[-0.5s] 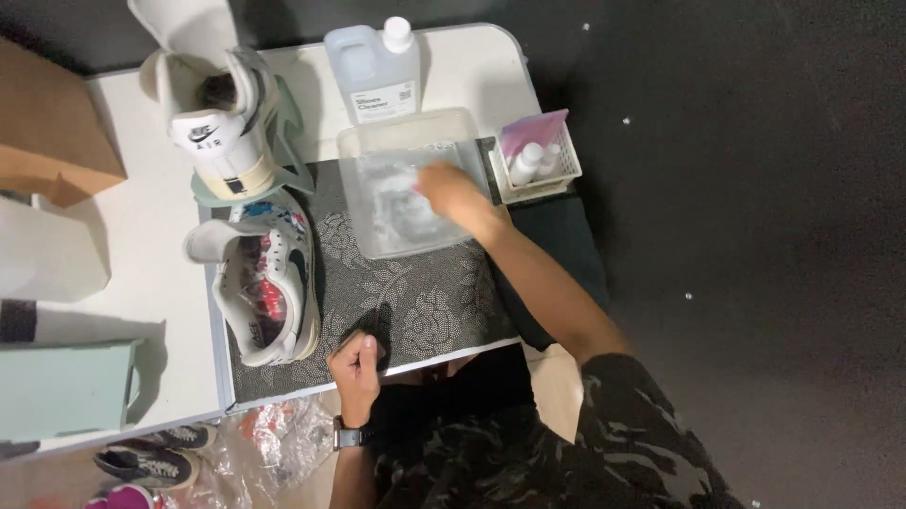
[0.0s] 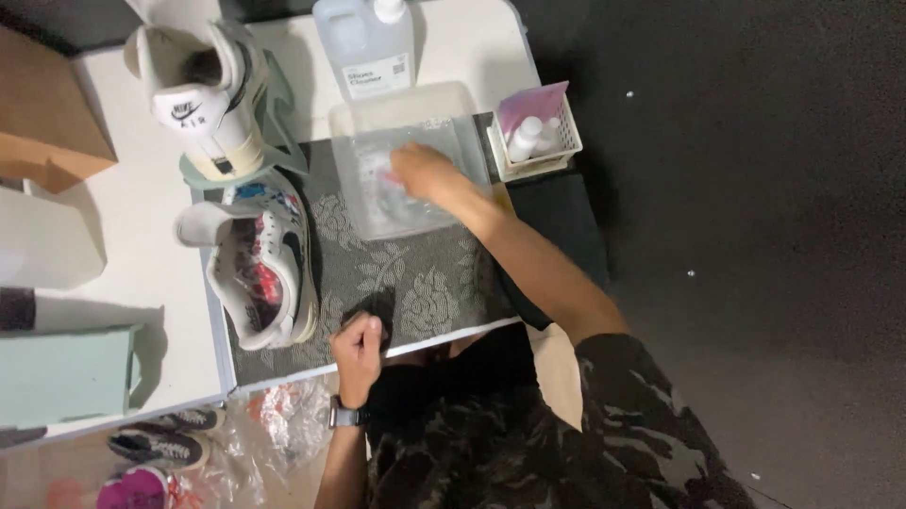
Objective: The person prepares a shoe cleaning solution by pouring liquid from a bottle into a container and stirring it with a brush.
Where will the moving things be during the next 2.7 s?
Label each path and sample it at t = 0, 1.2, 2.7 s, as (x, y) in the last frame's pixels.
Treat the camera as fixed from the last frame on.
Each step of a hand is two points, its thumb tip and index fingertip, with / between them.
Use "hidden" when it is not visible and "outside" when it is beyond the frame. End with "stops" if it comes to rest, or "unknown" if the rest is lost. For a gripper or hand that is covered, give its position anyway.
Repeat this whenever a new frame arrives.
pink cleaning brush: (391, 178) (435, 135) (421, 179)
white sneaker with colorful patterned toe: (265, 262) (265, 262) (284, 308)
left hand: (372, 320)/(381, 347) (368, 322)/(378, 352) (304, 358)/(298, 358)
right hand: (416, 190)/(415, 186) (457, 153)/(446, 144) (460, 204)/(439, 181)

